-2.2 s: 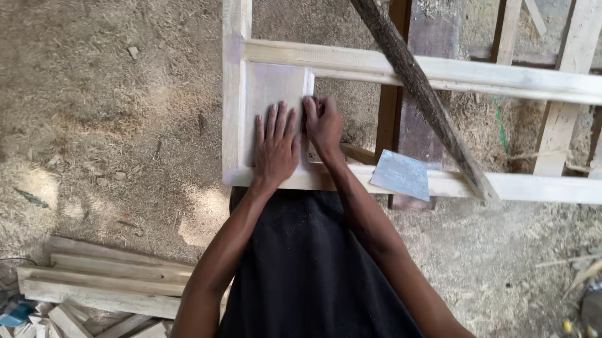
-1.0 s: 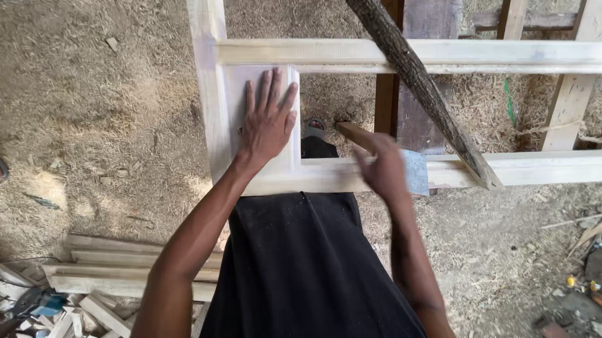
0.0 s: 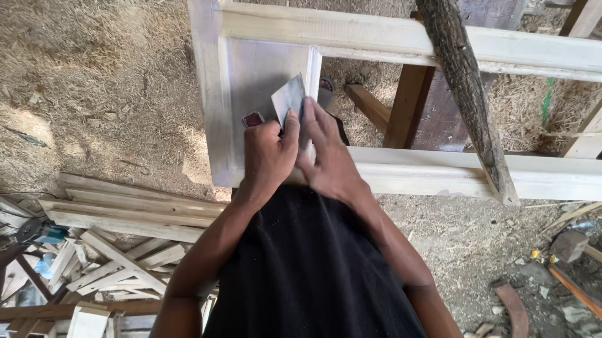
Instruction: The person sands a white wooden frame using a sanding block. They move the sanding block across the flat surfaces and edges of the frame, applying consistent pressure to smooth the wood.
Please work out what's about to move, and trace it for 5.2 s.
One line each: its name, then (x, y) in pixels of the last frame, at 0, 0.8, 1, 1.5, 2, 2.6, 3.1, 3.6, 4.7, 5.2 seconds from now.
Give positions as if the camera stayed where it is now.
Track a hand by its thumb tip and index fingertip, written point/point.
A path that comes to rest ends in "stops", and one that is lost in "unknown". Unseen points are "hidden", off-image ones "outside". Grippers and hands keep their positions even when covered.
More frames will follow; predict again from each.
grey metal scraper plate: (291, 106) (328, 101) (326, 101) (324, 99) (323, 97) (329, 105) (338, 108) (337, 104) stops
left hand: (297, 114)/(292, 137) (318, 114)/(309, 91) (313, 113)/(310, 89) (310, 112)/(309, 90) (305, 108)/(310, 89) (313, 112)/(309, 86) (320, 121)/(311, 83) (321, 124)/(310, 85) (324, 125)/(309, 82) (324, 123)/(308, 80)
right hand: (298, 147)/(314, 95) (324, 120)/(322, 113) (322, 120)/(321, 112) (320, 120)/(319, 112) (315, 114)/(316, 117) (320, 116)/(321, 115) (331, 114)/(336, 111) (327, 103)/(332, 105) (327, 100)/(333, 102) (327, 98)/(332, 100)

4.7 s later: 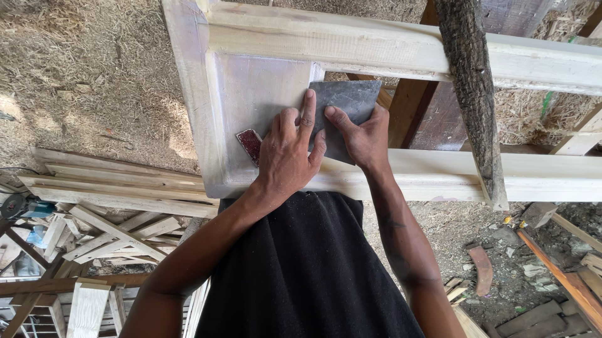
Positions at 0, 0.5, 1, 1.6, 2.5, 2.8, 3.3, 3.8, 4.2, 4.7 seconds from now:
grey metal scraper plate: (340, 117) (340, 115) (340, 113) (341, 112) (342, 103) (342, 100) (343, 109) (353, 103) (341, 106) (339, 104)
left hand: (324, 137)/(308, 94) (324, 135)/(307, 91) (324, 134)/(306, 88) (325, 132)/(306, 84) (310, 119)/(304, 80) (304, 112)/(301, 77) (294, 100)/(289, 81) (313, 75)/(296, 81) (289, 70)/(278, 78) (299, 96)/(300, 68)
right hand: (328, 110)/(334, 109) (328, 108)/(333, 106) (327, 106)/(333, 103) (328, 104)/(335, 100) (334, 97)/(338, 89) (334, 96)/(336, 88) (340, 101)/(343, 91) (352, 91)/(354, 85) (336, 97)/(340, 91) (330, 95)/(334, 91)

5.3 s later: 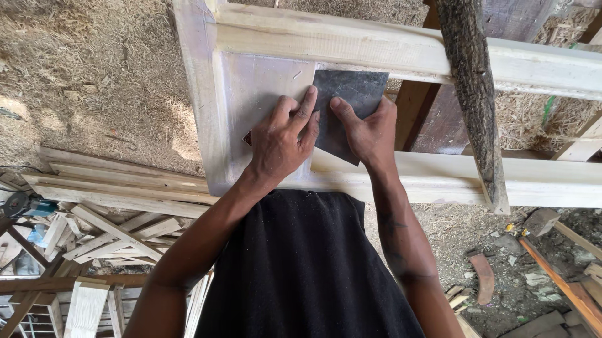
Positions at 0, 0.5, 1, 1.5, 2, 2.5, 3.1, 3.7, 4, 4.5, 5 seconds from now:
grey metal scraper plate: (346, 112) (347, 108) (338, 119) (342, 117) (334, 124) (334, 122) (333, 118) (339, 108) (340, 106) (341, 102) (352, 105)
left hand: (317, 117)/(315, 86) (318, 117)/(315, 87) (317, 116)/(309, 82) (320, 118)/(311, 83) (313, 120)/(306, 123) (310, 110)/(307, 121) (310, 104)/(307, 119) (312, 98)/(310, 111) (312, 94)/(309, 107) (316, 88)/(300, 109) (319, 75)/(305, 62)
right hand: (334, 101)/(339, 97) (334, 98)/(338, 94) (328, 107)/(331, 103) (332, 106)/(335, 105) (330, 112)/(331, 105) (329, 110)/(330, 102) (330, 104)/(330, 98) (332, 96)/(333, 92) (333, 92)/(335, 87) (335, 88)/(336, 81) (350, 94)/(350, 85)

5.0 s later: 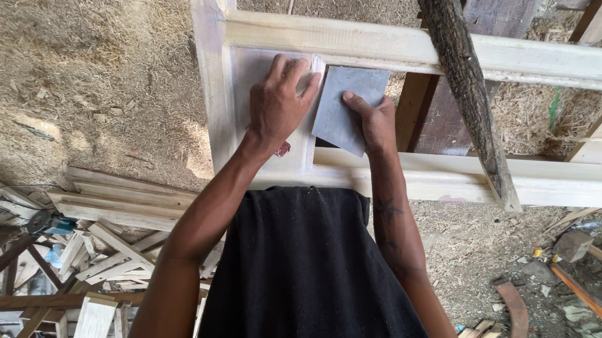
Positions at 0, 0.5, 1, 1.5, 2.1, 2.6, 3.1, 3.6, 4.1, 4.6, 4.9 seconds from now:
grey metal scraper plate: (349, 107) (341, 107) (332, 98) (335, 97) (333, 96) (333, 95) (366, 105) (361, 110) (344, 111) (339, 100) (339, 94)
left hand: (317, 76)/(304, 65) (302, 55)/(299, 53) (299, 73)/(292, 79) (309, 89)/(304, 86) (307, 87)/(302, 85) (307, 80)/(302, 81) (319, 57)/(299, 59) (302, 51)/(296, 51) (294, 85)/(284, 47) (306, 104)/(310, 75) (311, 107)/(313, 72)
right hand: (346, 96)/(347, 90) (338, 96)/(339, 91) (328, 86)/(329, 82) (328, 85)/(330, 81) (328, 84)/(330, 81) (329, 81)/(330, 77) (366, 94)/(364, 87) (360, 98)/(360, 94) (344, 106)/(344, 98) (339, 94)/(339, 91) (333, 84)/(338, 82)

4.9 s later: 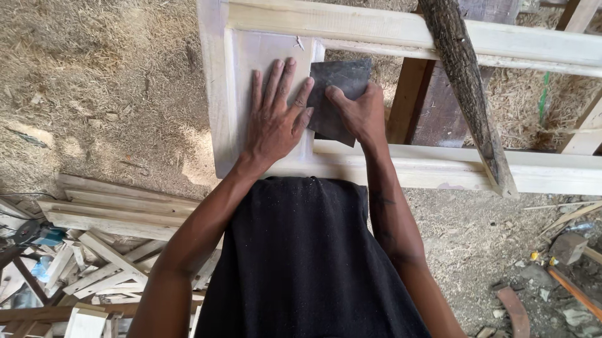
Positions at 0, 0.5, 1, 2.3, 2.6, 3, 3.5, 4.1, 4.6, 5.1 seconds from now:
grey metal scraper plate: (337, 100) (337, 98) (339, 87) (325, 126) (325, 122) (327, 115) (327, 98) (380, 116) (372, 122) (333, 152)
left hand: (311, 111)/(313, 78) (310, 110)/(312, 77) (312, 105)/(311, 72) (306, 104)/(303, 108) (306, 100)/(304, 103) (306, 91)/(305, 96) (306, 75)/(305, 82) (290, 45)/(273, 33) (304, 147)/(312, 129) (283, 150)/(278, 151)
right hand: (331, 90)/(336, 88) (330, 87)/(333, 84) (332, 79)/(335, 76) (323, 113)/(323, 106) (324, 109)/(323, 102) (326, 102)/(323, 97) (326, 86)/(322, 82) (384, 103)/(383, 96) (373, 113)/(371, 105) (332, 143)/(335, 136)

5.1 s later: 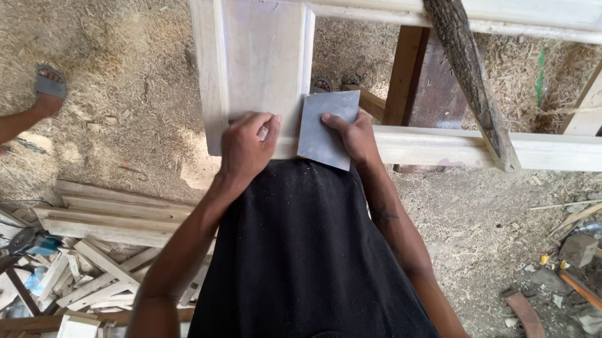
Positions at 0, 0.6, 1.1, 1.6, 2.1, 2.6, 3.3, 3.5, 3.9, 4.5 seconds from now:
grey metal scraper plate: (328, 128) (336, 139) (325, 150) (323, 153) (345, 115) (330, 96) (287, 69) (285, 66) (286, 81) (285, 71)
left hand: (279, 123)/(274, 126) (293, 151)/(298, 129) (302, 144)/(302, 159) (301, 145)/(303, 156) (292, 118)/(265, 84) (275, 79)/(252, 41) (263, 43)/(268, 50) (258, 49)/(262, 62) (263, 61)/(266, 70) (258, 43)/(264, 63)
right hand: (327, 117)/(330, 114) (330, 134)/(336, 131) (320, 141)/(325, 140) (319, 144)/(326, 144) (340, 104)/(345, 105) (324, 85)/(332, 87) (291, 45)/(290, 53) (285, 45)/(285, 54) (285, 59)/(288, 62) (284, 45)/(286, 54)

